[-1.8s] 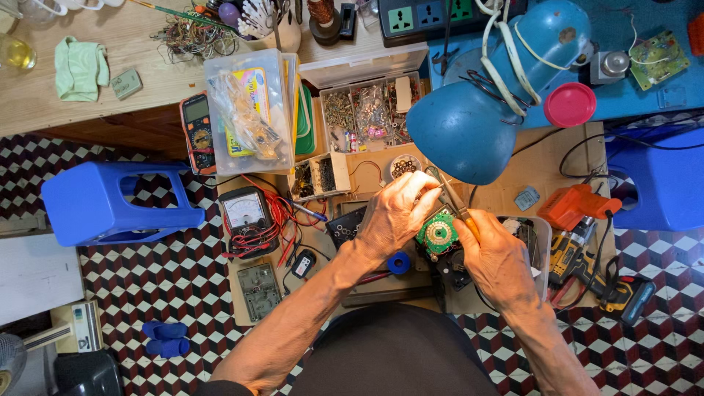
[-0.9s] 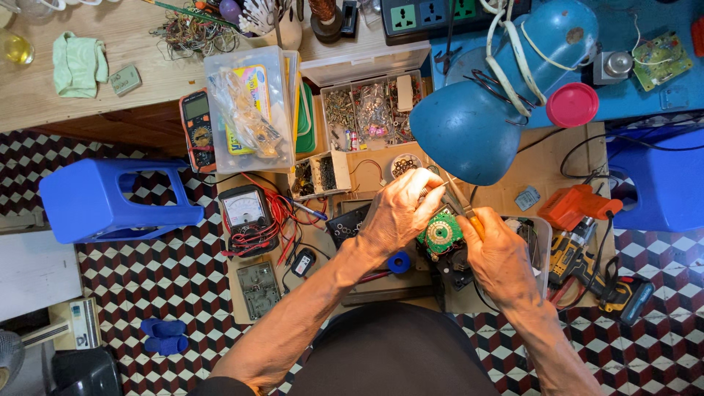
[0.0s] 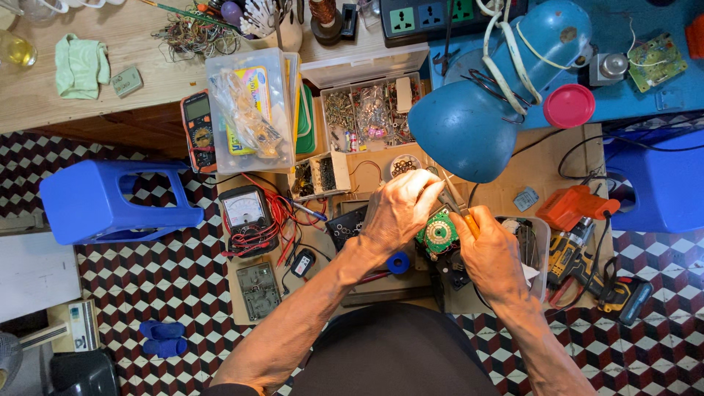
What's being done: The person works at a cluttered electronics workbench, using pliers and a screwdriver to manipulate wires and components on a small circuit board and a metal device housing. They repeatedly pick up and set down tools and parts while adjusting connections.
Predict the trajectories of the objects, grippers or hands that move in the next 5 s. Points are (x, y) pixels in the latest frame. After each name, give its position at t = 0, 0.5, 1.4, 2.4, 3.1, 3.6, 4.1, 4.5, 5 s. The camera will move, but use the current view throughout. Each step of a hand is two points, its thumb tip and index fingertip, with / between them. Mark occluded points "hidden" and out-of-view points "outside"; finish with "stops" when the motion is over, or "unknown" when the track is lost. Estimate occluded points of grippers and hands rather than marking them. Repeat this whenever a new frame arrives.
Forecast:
orange-handled pliers: (464, 215) (469, 213) (465, 211) (468, 215) (460, 208) (464, 212) (472, 211) (477, 214) (479, 218)
small silver screwdriver: (430, 190) (428, 188) (424, 188) (428, 190) (430, 181) (430, 184) (429, 192) (428, 198) (427, 205)
left hand: (438, 188)/(434, 184) (441, 188)/(437, 182) (438, 186)/(431, 181) (442, 188)/(439, 184) (437, 181)/(432, 172) (437, 186)/(435, 180) (441, 190)/(442, 183) (447, 196)/(452, 188) (443, 186)/(456, 203)
right hand: (452, 218)/(466, 224) (458, 220)/(466, 221) (456, 220)/(458, 210) (456, 221)/(465, 227) (451, 212)/(462, 217) (455, 216)/(465, 217) (465, 217)/(474, 213) (469, 220)/(481, 218) (471, 224)/(480, 221)

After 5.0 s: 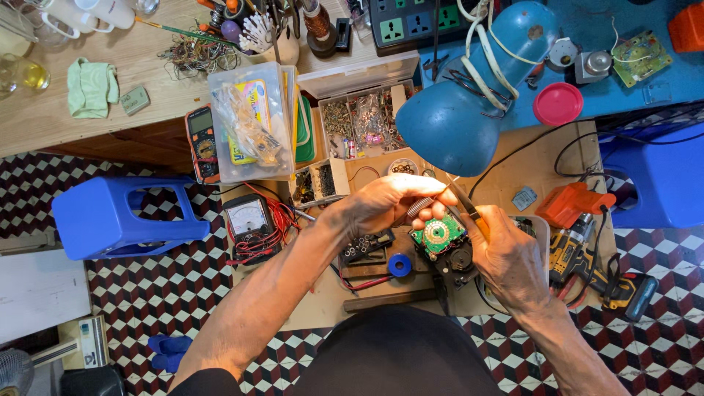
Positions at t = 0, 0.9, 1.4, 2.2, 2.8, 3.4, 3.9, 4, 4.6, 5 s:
orange-handled pliers: (474, 215) (463, 210) (468, 205) (470, 208) (467, 207) (466, 209) (465, 212) (471, 212) (520, 255) hidden
small silver screwdriver: (422, 205) (414, 198) (423, 188) (420, 187) (414, 198) (417, 188) (415, 193) (411, 192) (407, 212) (413, 223)
left hand: (437, 185)/(451, 201) (428, 179)/(444, 198) (437, 193)/(432, 179) (436, 185)/(441, 184) (435, 177)/(445, 195) (436, 190)/(441, 178) (437, 189)/(435, 181) (434, 185)/(437, 180) (415, 189)/(432, 188) (431, 214)/(432, 207)
right hand: (466, 221)/(475, 218) (456, 217)/(464, 210) (460, 212)/(471, 211) (463, 217)/(471, 212) (459, 214)/(468, 211) (458, 216)/(467, 216) (454, 218)/(461, 213) (462, 220)/(469, 219) (516, 262)/(529, 266) (481, 225)/(472, 217)

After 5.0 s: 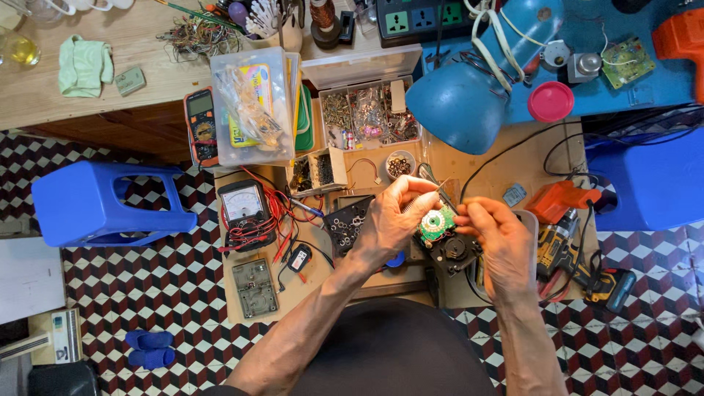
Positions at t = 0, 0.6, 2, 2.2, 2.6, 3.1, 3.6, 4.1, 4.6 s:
small silver screwdriver: (416, 201) (417, 217) (413, 212) (410, 217) (348, 270) (334, 272) (323, 274) stops
tiny metal contact piece: hidden (441, 204) (437, 203) (437, 208) (433, 213) (428, 220) (423, 227) (447, 179) (445, 172)
left hand: (431, 198)/(431, 193) (438, 216)/(433, 207) (433, 210)/(429, 201) (433, 219)/(429, 207) (362, 265)/(360, 261) (326, 266)/(324, 267) (400, 240)/(407, 228) (432, 186)/(441, 179) (431, 173)/(438, 170)
right hand: (477, 211)/(469, 205) (453, 207)/(446, 203) (446, 209)/(445, 198) (447, 214)/(444, 211) (472, 229)/(470, 229) (440, 260)/(431, 255) (436, 236)/(444, 218) (447, 188)/(458, 175) (450, 181)/(452, 169)

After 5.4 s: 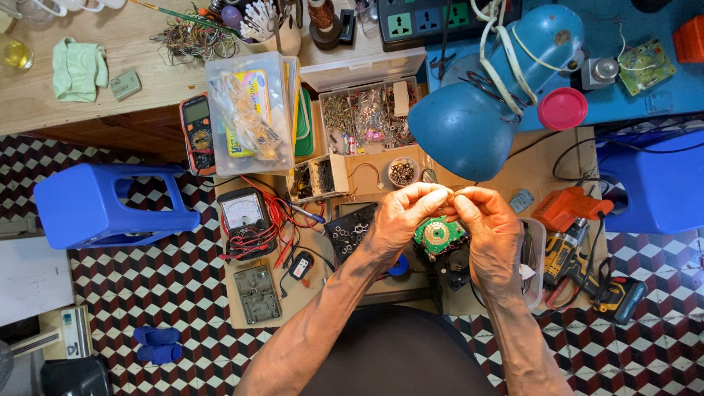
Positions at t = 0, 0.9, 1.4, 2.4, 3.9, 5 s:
black round dial disc: hidden hidden hidden hidden (391, 237) (466, 289)
tiny metal contact piece: (452, 194) (456, 189) (453, 193) (306, 233) hidden hidden
left hand: (438, 195)/(449, 194) (441, 198)/(448, 190) (443, 201)/(447, 188) (299, 240)/(302, 236) (290, 298)/(297, 295) (362, 258)/(364, 253)
right hand: (461, 201)/(459, 194) (465, 199)/(458, 191) (467, 204)/(456, 199) (512, 266)/(508, 258) (386, 238)/(392, 229) (461, 296)/(469, 287)

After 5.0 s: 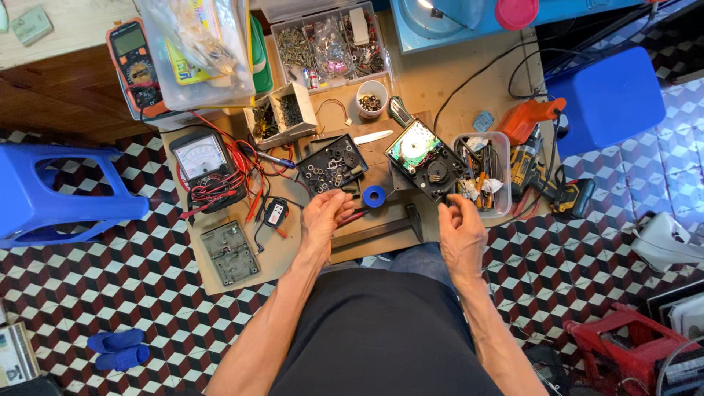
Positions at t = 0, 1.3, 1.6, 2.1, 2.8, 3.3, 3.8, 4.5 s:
black round dial disc: (445, 200) (456, 168) (442, 155) (435, 149) (434, 148) (430, 141) (429, 107) (425, 110)
tiny metal contact piece: hidden (425, 159) (427, 141) (427, 141) (426, 140) (423, 126) (422, 96) (417, 101)
left hand: (339, 194)/(339, 192) (415, 163)/(419, 160) (422, 150)/(422, 139) (422, 147)/(421, 139) (421, 147)/(421, 141) (416, 131)/(415, 127) (417, 102)/(414, 100) (410, 108)/(410, 107)
right hand: (441, 207)/(447, 199) (466, 164)/(458, 152) (454, 157)/(450, 140) (446, 155)/(444, 142) (441, 154)/(437, 140) (442, 135)/(432, 125) (440, 106)/(433, 96) (436, 106)/(430, 96)

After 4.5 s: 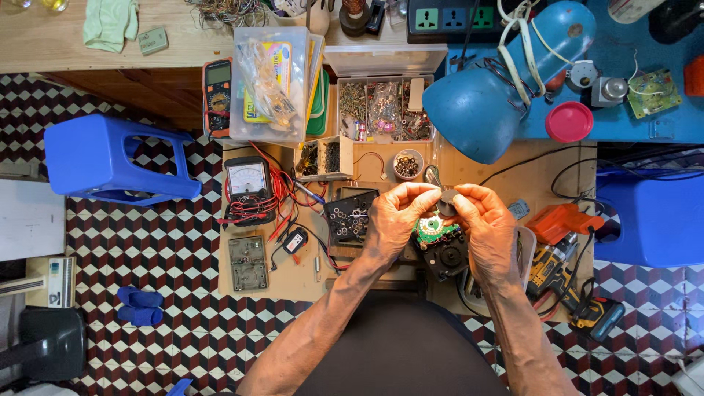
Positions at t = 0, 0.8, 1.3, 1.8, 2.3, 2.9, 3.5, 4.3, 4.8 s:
small silver screwdriver: (318, 265) (318, 265) (318, 265) (336, 257) (396, 254) (487, 245) (473, 235) (492, 239) (470, 243)
black round dial disc: (450, 197) (452, 251) stops
tiny metal contact piece: (442, 190) hidden hidden hidden hidden (358, 181) hidden hidden hidden
left hand: (433, 196)/(436, 192) (374, 215)/(376, 209) (276, 219)/(280, 211) (286, 229)/(294, 229) (361, 200)/(376, 191) (353, 191)/(360, 186) (371, 179)/(370, 184) (400, 181)/(402, 164) (416, 204)/(422, 207)
right hand: (460, 199)/(457, 187) (460, 251)/(462, 245) (401, 272)/(403, 278) (321, 252)/(326, 254) (395, 264)/(398, 249) (484, 252)/(477, 244) (471, 244)/(475, 237) (492, 249)/(494, 244) (467, 255)/(477, 250)

